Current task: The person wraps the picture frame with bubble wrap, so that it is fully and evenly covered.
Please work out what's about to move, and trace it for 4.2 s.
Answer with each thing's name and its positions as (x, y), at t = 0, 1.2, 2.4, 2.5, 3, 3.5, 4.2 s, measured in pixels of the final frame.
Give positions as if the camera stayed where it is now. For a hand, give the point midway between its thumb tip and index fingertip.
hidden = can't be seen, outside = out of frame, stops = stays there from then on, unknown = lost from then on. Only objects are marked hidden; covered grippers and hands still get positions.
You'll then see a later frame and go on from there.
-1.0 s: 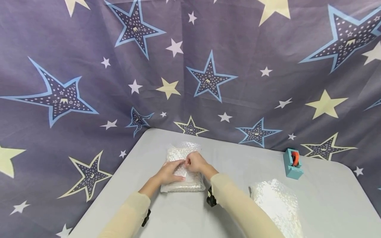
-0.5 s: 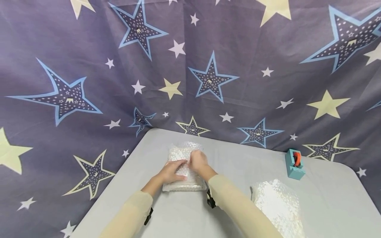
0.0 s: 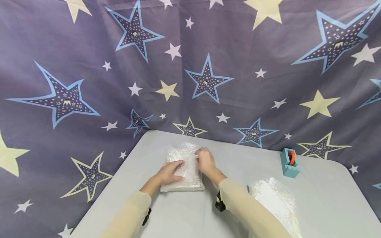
left hand: (180, 169) (180, 168) (179, 169) (180, 169) (179, 168) (169, 161) (163, 167)
right hand: (192, 157) (190, 164) (185, 170) (186, 169) (192, 166) (197, 159) (195, 167)

